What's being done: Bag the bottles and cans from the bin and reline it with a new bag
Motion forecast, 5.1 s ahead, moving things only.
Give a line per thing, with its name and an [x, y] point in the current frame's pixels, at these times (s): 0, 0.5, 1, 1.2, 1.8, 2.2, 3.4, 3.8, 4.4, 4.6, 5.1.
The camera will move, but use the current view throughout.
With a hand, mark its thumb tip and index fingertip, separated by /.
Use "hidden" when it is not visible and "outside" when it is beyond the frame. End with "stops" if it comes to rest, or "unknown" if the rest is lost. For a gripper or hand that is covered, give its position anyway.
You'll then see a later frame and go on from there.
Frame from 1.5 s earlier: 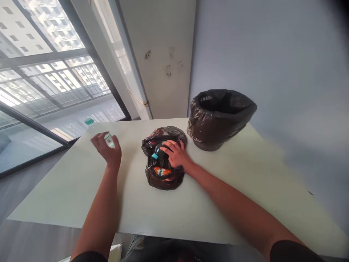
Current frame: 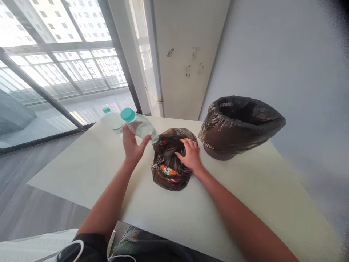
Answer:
clear plastic bottle with teal cap: [140, 126] [103, 132] [99, 134] stops
orange soda can: [168, 170] [168, 170] [168, 170] [168, 170] [168, 170] [169, 175] [141, 131] [137, 132] stops
loose black plastic bag: [173, 159] [173, 159] [173, 159] [173, 159] [173, 158] [174, 159] [169, 153] stops
left hand: [150, 136]/[138, 121] [110, 134]/[95, 132] [108, 135]/[89, 132] [105, 133]/[87, 131] [114, 129]/[109, 125] [173, 178]/[176, 172] [148, 141]/[138, 126] [140, 134]/[136, 127] [138, 133]/[133, 125] [138, 133]/[131, 124] [138, 130]/[134, 124]
right hand: [178, 150]/[180, 140] [180, 150]/[181, 144] [181, 150]/[182, 145] [181, 150]/[181, 145] [182, 147]/[182, 145] [182, 146]/[182, 148] [187, 150]/[180, 152] stops

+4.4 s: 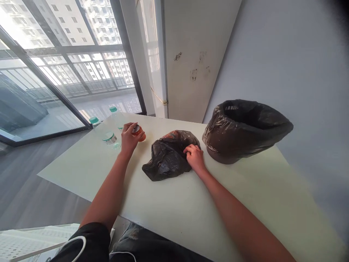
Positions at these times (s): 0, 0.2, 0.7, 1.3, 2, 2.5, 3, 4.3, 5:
orange soda can: hidden hidden hidden [166, 142] [165, 141] [165, 140] [168, 144] [124, 142] [127, 143]
left hand: [143, 132]/[138, 124] [143, 132]/[136, 123] [144, 129]/[140, 123] [157, 134]/[156, 135] [165, 144]/[168, 145] [167, 144]/[165, 137] [171, 147]/[169, 137] [135, 145]/[122, 142] [136, 147]/[123, 142]
right hand: [189, 152]/[183, 154] [189, 152]/[183, 154] [189, 151]/[184, 154] [176, 162]/[172, 161] [177, 156]/[175, 158] [179, 157]/[173, 154] [180, 156]/[174, 152] [184, 153]/[178, 150] [183, 154]/[179, 152]

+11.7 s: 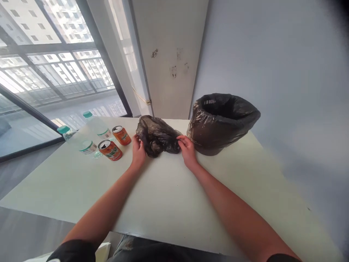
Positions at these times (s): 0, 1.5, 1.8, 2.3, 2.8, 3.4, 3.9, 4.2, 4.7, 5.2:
loose black plastic bag: [158, 136] [147, 144] [144, 145] [143, 148] [144, 149] [153, 156] [155, 155] [154, 148] [154, 146] [154, 153]
left hand: [145, 136]/[143, 133] [168, 153]/[169, 150] [163, 145]/[159, 157] [159, 143]/[155, 154] [156, 142]/[152, 152] [157, 141]/[153, 151] [148, 137]/[144, 149] [140, 135]/[141, 147] [132, 134]/[132, 146] [126, 134]/[126, 147]
right hand: [178, 141]/[177, 139] [163, 156]/[165, 160] [161, 160]/[162, 160] [160, 161]/[164, 160] [166, 182]/[170, 182] [161, 175]/[158, 163] [167, 155]/[160, 153] [173, 145]/[166, 142] [177, 150]/[177, 137] [179, 143]/[179, 136]

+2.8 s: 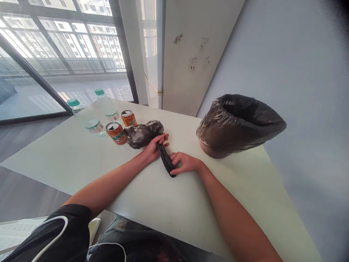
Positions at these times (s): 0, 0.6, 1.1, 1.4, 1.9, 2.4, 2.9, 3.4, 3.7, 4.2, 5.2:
loose black plastic bag: [152, 139] [160, 148] [162, 147] [162, 140] [162, 138] [160, 145] [175, 168] [169, 144] [169, 146] [168, 146] [166, 139]
left hand: [165, 134]/[159, 143] [166, 133]/[160, 142] [158, 128]/[151, 138] [150, 123]/[148, 136] [142, 121]/[139, 133] [136, 120]/[134, 133] [164, 132]/[158, 142] [149, 124]/[146, 133] [149, 123]/[146, 134] [145, 123]/[144, 134] [160, 130]/[164, 130]
right hand: [170, 176]/[174, 176] [166, 168]/[164, 156] [176, 149]/[168, 146] [183, 140]/[175, 136] [185, 146]/[187, 133] [188, 139]/[188, 132] [166, 165]/[164, 166] [183, 146]/[182, 155] [195, 136]/[191, 149] [194, 135]/[194, 147] [176, 148]/[177, 140]

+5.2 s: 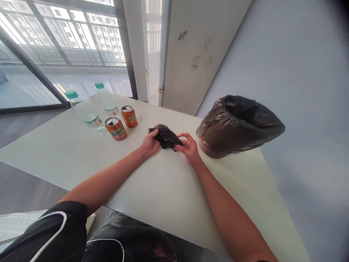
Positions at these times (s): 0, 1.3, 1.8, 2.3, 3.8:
loose black plastic bag: [166, 137] [170, 137] [165, 145] [176, 141] [184, 145]
left hand: [160, 127]/[164, 128] [152, 136]/[155, 128] [174, 152]/[177, 144] [176, 150]/[171, 149] [182, 153]/[174, 157]
right hand: [176, 147]/[177, 139] [180, 137]/[185, 133] [172, 145]/[173, 143] [175, 150]/[174, 132] [180, 139]/[168, 146]

